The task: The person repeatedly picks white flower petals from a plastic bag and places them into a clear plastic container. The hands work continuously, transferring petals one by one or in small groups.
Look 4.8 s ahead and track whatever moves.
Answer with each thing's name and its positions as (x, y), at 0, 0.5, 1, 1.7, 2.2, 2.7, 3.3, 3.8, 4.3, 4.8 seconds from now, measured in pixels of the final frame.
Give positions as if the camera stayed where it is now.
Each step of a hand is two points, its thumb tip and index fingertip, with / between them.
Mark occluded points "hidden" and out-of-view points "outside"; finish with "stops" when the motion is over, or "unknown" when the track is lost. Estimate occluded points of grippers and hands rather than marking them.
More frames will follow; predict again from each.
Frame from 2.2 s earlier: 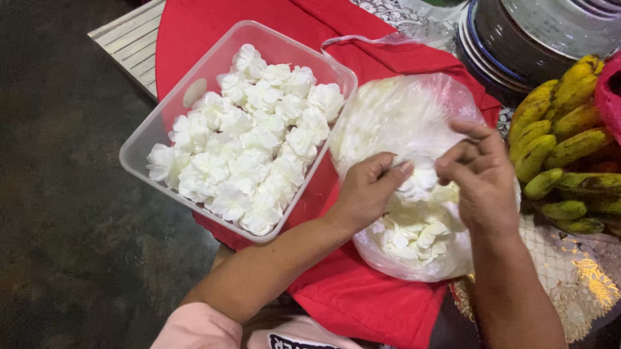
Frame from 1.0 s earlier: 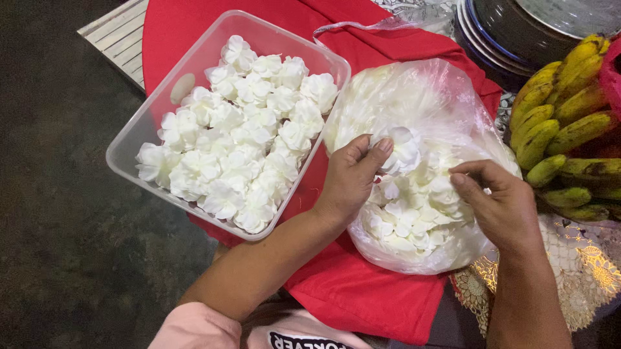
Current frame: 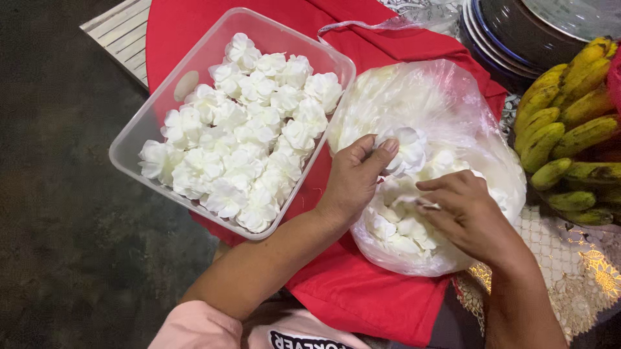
white fabric flower: (404, 150) (403, 151) (408, 156) (420, 189) (413, 177) (416, 173) (411, 175) (414, 183) (421, 186) (417, 191)
left hand: (392, 143)/(400, 153) (391, 143)/(399, 151) (397, 147)/(406, 157) (417, 181)/(400, 188) (405, 175)/(405, 181) (410, 170)/(414, 178) (408, 163)/(406, 176) (410, 180)/(417, 182) (415, 181)/(421, 187) (415, 188)/(422, 188)
right hand: (422, 214)/(418, 201) (459, 179)/(458, 164) (413, 184)/(427, 166) (461, 168)/(469, 165) (413, 196)/(417, 189) (403, 204)/(410, 190) (409, 201)/(412, 181) (416, 201)/(412, 177) (439, 196)/(427, 186) (427, 204)/(422, 193)

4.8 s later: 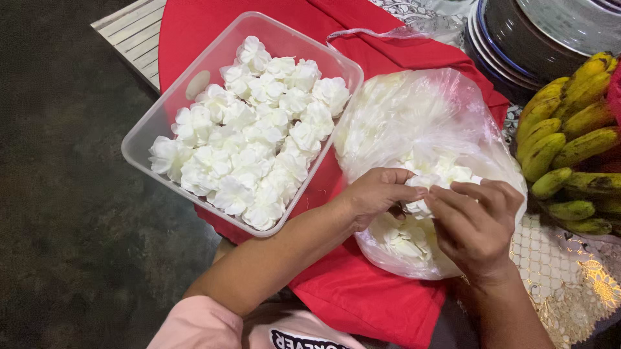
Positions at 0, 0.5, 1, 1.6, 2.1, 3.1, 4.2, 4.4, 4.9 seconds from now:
white fabric flower: (423, 194) (436, 187) (435, 187) (435, 189) (462, 170) (289, 175) (294, 171) (289, 171) (289, 176)
left hand: (420, 191)/(427, 191) (432, 197)/(428, 172) (431, 201)/(434, 183) (426, 185)/(421, 180) (434, 159)/(440, 181) (424, 234)/(446, 218) (435, 241)/(454, 221) (441, 240)/(459, 222) (454, 219)/(472, 205)
right hand: (433, 206)/(428, 195) (446, 197)/(450, 184) (442, 196)/(446, 182) (448, 190)/(447, 184) (485, 169)/(488, 156) (289, 170)/(289, 171) (286, 174)/(282, 160) (286, 172)/(297, 164) (287, 185)/(285, 180)

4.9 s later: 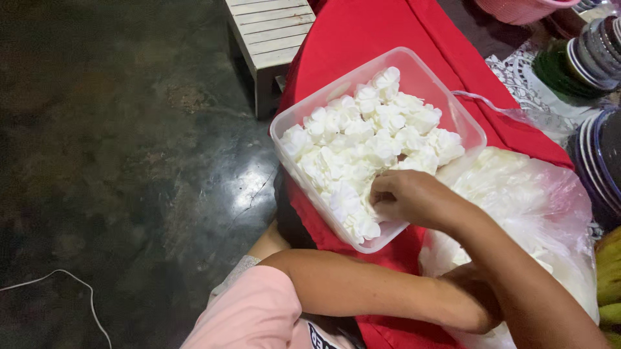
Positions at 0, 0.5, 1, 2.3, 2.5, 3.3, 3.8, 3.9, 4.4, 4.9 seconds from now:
white flower petal piece: hidden hidden hidden hidden hidden (538, 280) (532, 260) (532, 260) (538, 267) (529, 276)
left hand: (519, 311)/(541, 305) (512, 292)/(519, 273) (504, 263)/(511, 249) (479, 272)/(480, 266) (508, 282)/(543, 274) (511, 272)/(543, 262) (513, 260)/(540, 248) (513, 260)/(540, 249) (515, 264)/(537, 258) (532, 291)/(534, 263)
right hand: (380, 209)/(378, 203) (561, 265)/(561, 251) (544, 294)/(546, 285) (527, 289)/(528, 279) (530, 291)/(532, 278) (521, 296)/(535, 272) (547, 293)/(549, 279) (544, 289)/(547, 276) (534, 290)/(536, 278) (524, 290)/(532, 283)

